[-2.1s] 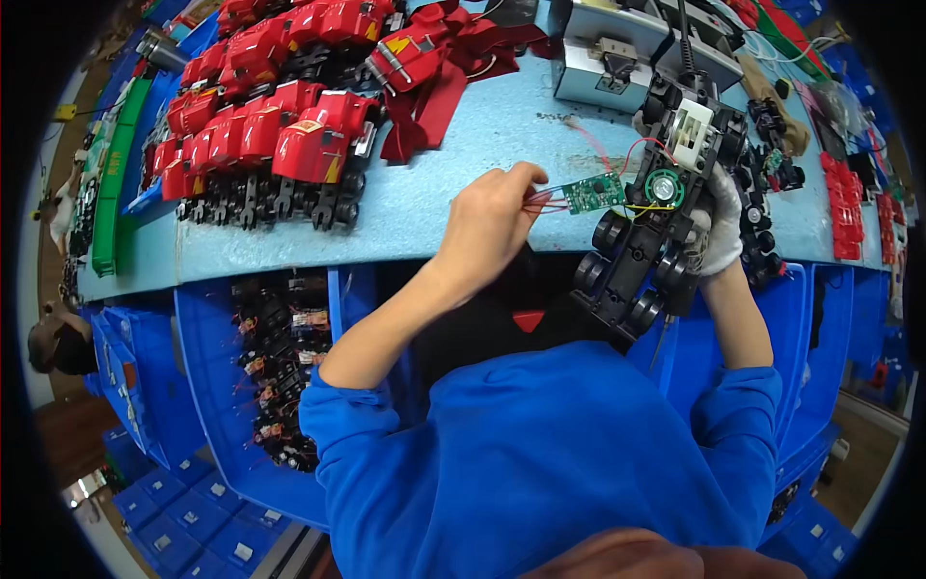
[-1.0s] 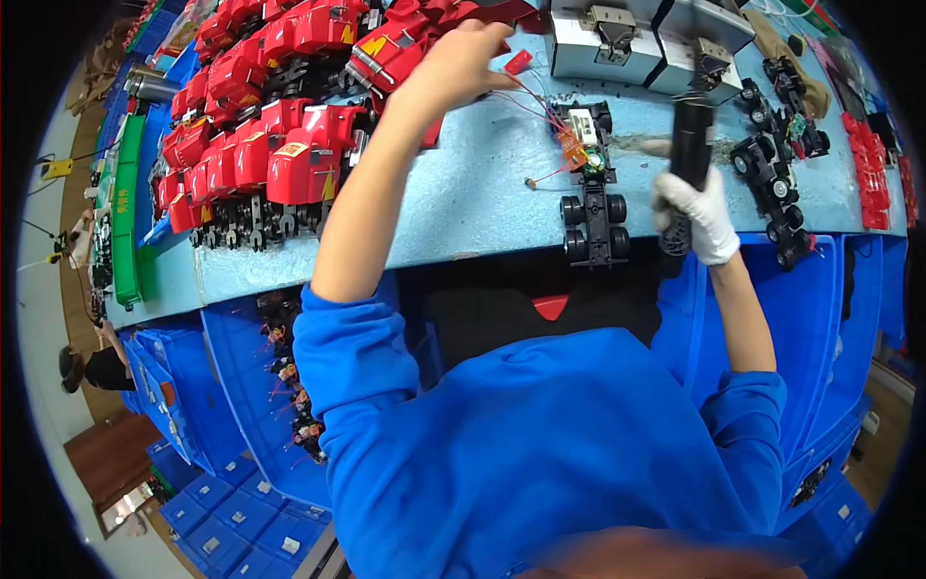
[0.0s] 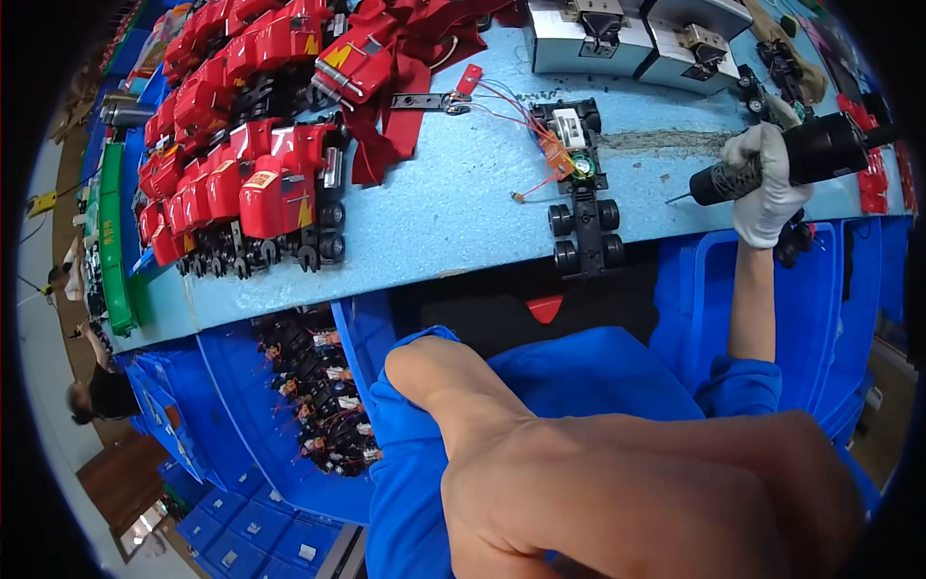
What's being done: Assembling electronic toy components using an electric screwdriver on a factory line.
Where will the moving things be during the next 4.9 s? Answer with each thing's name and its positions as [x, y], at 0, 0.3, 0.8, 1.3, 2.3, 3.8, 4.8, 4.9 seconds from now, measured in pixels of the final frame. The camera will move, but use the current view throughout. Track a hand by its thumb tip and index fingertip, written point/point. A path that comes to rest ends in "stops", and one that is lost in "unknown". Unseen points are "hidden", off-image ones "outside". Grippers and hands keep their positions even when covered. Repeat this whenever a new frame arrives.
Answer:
black toy truck chassis with wired circuit board: [580, 188] [580, 188] [580, 188] [616, 197] [590, 175] [577, 186] [569, 200] [569, 200]
black corded electric screwdriver: [784, 159] [780, 155] [778, 154] [780, 161] [766, 202] [723, 126] [816, 59] [815, 95]
left hand: [674, 558]/[706, 514] [661, 559]/[712, 494] [522, 204]/[507, 185] [565, 201]/[570, 188] [555, 190]/[539, 187] [576, 192]/[552, 176] [542, 155]/[503, 134] [530, 163]/[493, 146]
right hand: [763, 125]/[767, 99] [759, 123]/[761, 98] [757, 122]/[762, 99] [753, 127]/[761, 104] [743, 213]/[737, 150] [708, 97]/[679, 94] [817, 35]/[797, 41] [836, 70]/[803, 67]

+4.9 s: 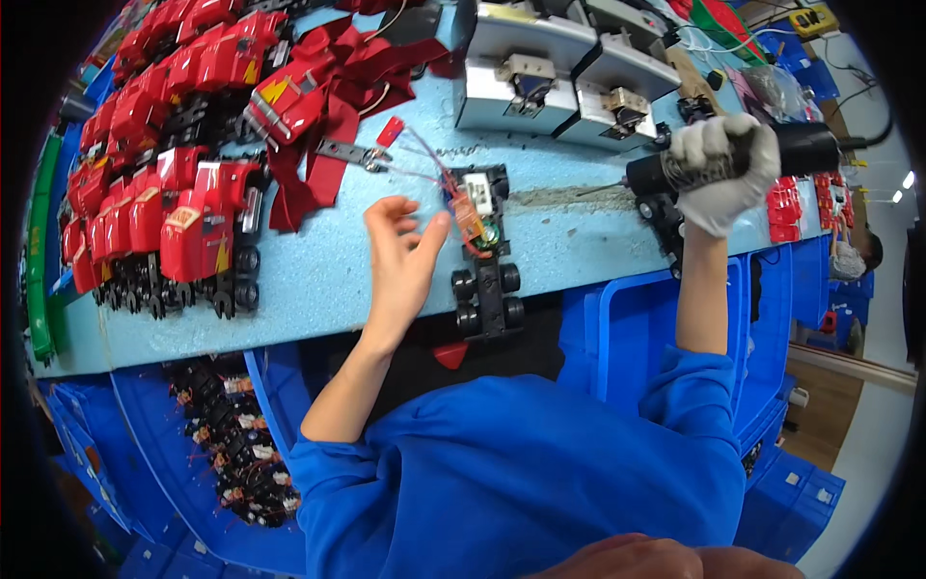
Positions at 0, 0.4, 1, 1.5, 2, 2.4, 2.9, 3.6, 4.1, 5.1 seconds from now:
black corded electric screwdriver: [738, 159] [664, 208] [613, 156] [617, 182] [620, 204] [660, 202] [644, 13] [698, 201] [662, 175] [631, 16]
left hand: [448, 216]/[413, 197] [484, 195]/[460, 183] [490, 180]/[473, 161] [486, 202]/[481, 187] [493, 207]/[486, 194] [485, 203]/[479, 189] [494, 230]/[477, 209] [509, 268]/[491, 221] [509, 270]/[491, 222] [495, 277]/[494, 224]
right hand: [766, 136]/[731, 135] [702, 200]/[647, 179] [549, 129]/[549, 154] [572, 185]/[563, 179] [581, 212]/[561, 196] [679, 197]/[631, 174] [681, 14]/[635, 4] [769, 213]/[714, 177] [714, 173]/[663, 145] outside

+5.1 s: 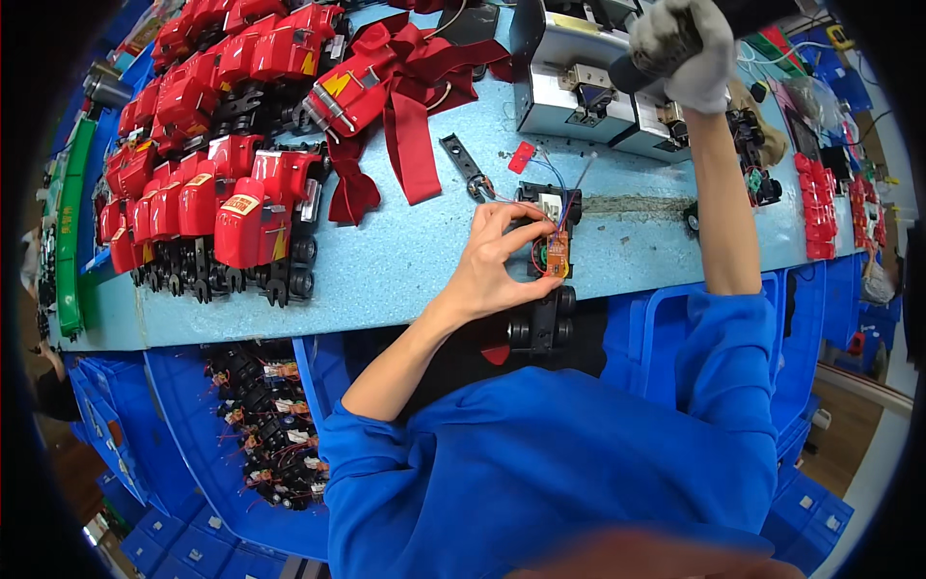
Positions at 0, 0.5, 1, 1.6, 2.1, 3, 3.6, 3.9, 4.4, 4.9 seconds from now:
black toy truck chassis with wired circuit board: [547, 269] [552, 268] [545, 268] [549, 267] [548, 263] [276, 403] hidden hidden hidden hidden
black corded electric screwdriver: [687, 35] [744, 73] [720, 108] [737, 248] [707, 235] [751, 213] [793, 252] [756, 225] [744, 219] [758, 206]
black toy truck chassis with wired circuit board: [694, 219] [694, 219] [694, 219] [694, 219] [694, 219] [694, 219] [694, 219] [694, 219] [694, 219] [698, 272]
left hand: [548, 279]/[550, 228] [548, 279]/[549, 229] [546, 273]/[545, 226] [547, 275]/[549, 226] [552, 271]/[552, 223] [282, 403]/[240, 387] [284, 357]/[266, 366] [335, 359]/[332, 357] [580, 315]/[589, 283] [657, 240]/[677, 229]
right hand: [717, 15]/[682, 13] [772, 56]/[737, 47] [737, 85]/[717, 78] [780, 271]/[730, 232] [709, 238]/[684, 211] [781, 180]/[761, 183] [773, 243]/[774, 249] [736, 241]/[748, 233] [726, 238]/[739, 224] [739, 226]/[750, 215]

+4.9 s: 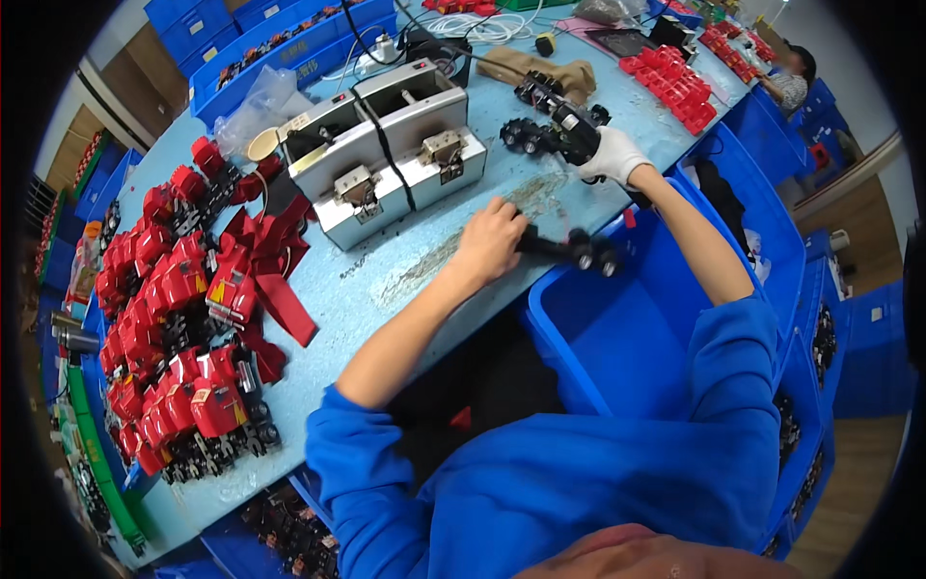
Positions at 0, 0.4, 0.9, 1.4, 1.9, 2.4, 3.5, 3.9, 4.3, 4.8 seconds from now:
black corded electric screwdriver: [587, 142] [592, 148] [478, 283] [470, 297] [470, 306] [471, 306] [492, 236] [479, 247] [483, 245] [487, 254]
black toy truck chassis with wired circuit board: [550, 246] [424, 354] [422, 309] [410, 317] [419, 319] [415, 319] stops
left hand: [509, 248]/[518, 226] [361, 347]/[373, 316] [426, 333]/[438, 305] [334, 323]/[344, 319] [373, 358]/[375, 348] [377, 367]/[379, 354] [411, 333]/[405, 326] [410, 327]/[405, 325] [412, 326]/[407, 325] [409, 324]/[385, 320]
right hand: [583, 174]/[590, 155] [567, 163]/[579, 153] [474, 321]/[469, 289] [462, 334]/[457, 311] [461, 345]/[458, 320] [460, 344]/[459, 320] [477, 239]/[473, 214] [458, 264]/[459, 234] [462, 261]/[462, 233] [464, 265]/[466, 239]

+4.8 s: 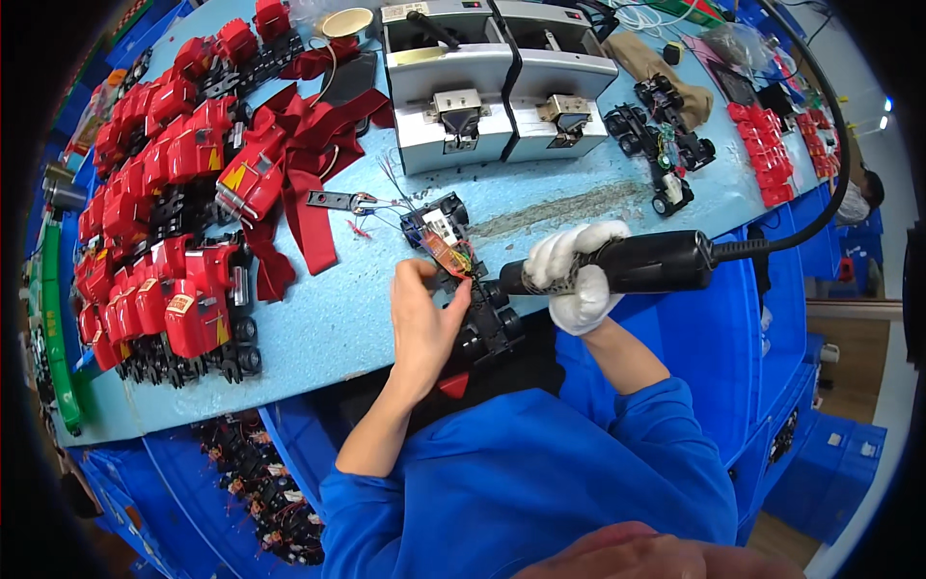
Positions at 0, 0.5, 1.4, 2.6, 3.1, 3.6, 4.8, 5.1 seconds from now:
black corded electric screwdriver: [613, 268] [677, 55] [551, 232] [689, 82] [595, 202] [649, 246] [644, 309] [625, 287]
black toy truck chassis with wired circuit board: [466, 278] [441, 293] [444, 293] [434, 303] [441, 290] [421, 302] stops
left hand: [457, 284]/[434, 272] [439, 297]/[415, 272] [446, 292]/[425, 260] [443, 275]/[424, 230] [439, 239]/[429, 216] [461, 335]/[446, 301] [476, 345]/[464, 338] [426, 288]/[393, 253]
right hand: [588, 271]/[590, 236] [679, 36]/[660, 34] [587, 222]/[534, 210] [680, 49]/[664, 60] [658, 168]/[589, 178] [758, 246]/[692, 234] [745, 352]/[669, 299] [714, 312]/[647, 271]

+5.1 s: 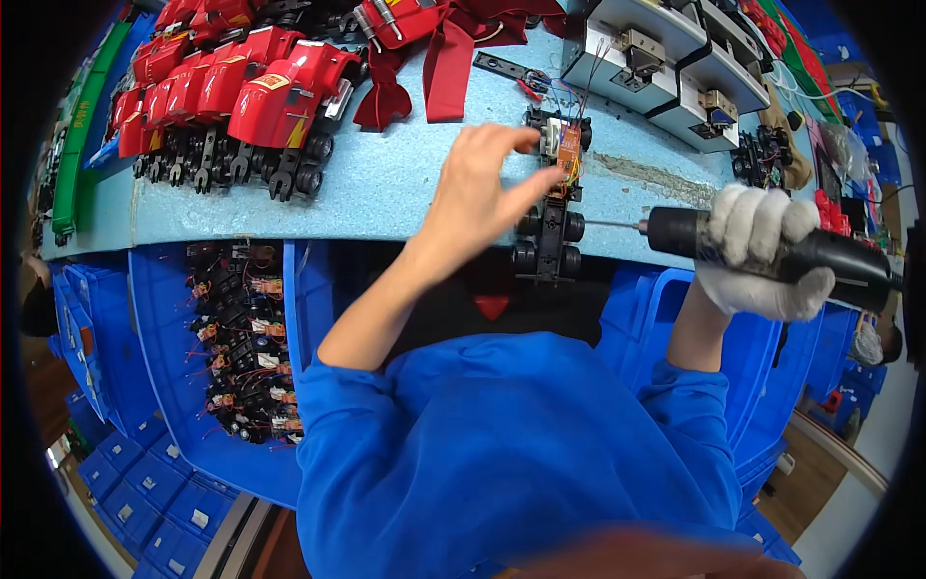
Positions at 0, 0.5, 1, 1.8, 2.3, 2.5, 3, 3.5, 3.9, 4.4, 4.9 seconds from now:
black corded electric screwdriver: [770, 249] [717, 168] [677, 111] [713, 16] [782, 188] [760, 179] [748, 172] [729, 145] [732, 185] [748, 29] [759, 175]
left hand: [553, 183]/[534, 136] [576, 152]/[569, 132] [557, 153]/[551, 129] [547, 200]/[541, 158] [565, 231]/[565, 171] [565, 232]/[563, 173] [573, 235]/[568, 181] [571, 232]/[566, 175] [572, 228]/[567, 174] [561, 229]/[562, 176] [557, 224]/[567, 172]
right hand: [826, 296]/[789, 245] [714, 156]/[681, 135] [601, 85]/[603, 101] outside [837, 210]/[799, 176] [807, 200]/[769, 157] [791, 193]/[750, 151] [717, 148]/[696, 119] [740, 226]/[704, 166] [756, 16]/[724, 11] [808, 190]/[757, 163]

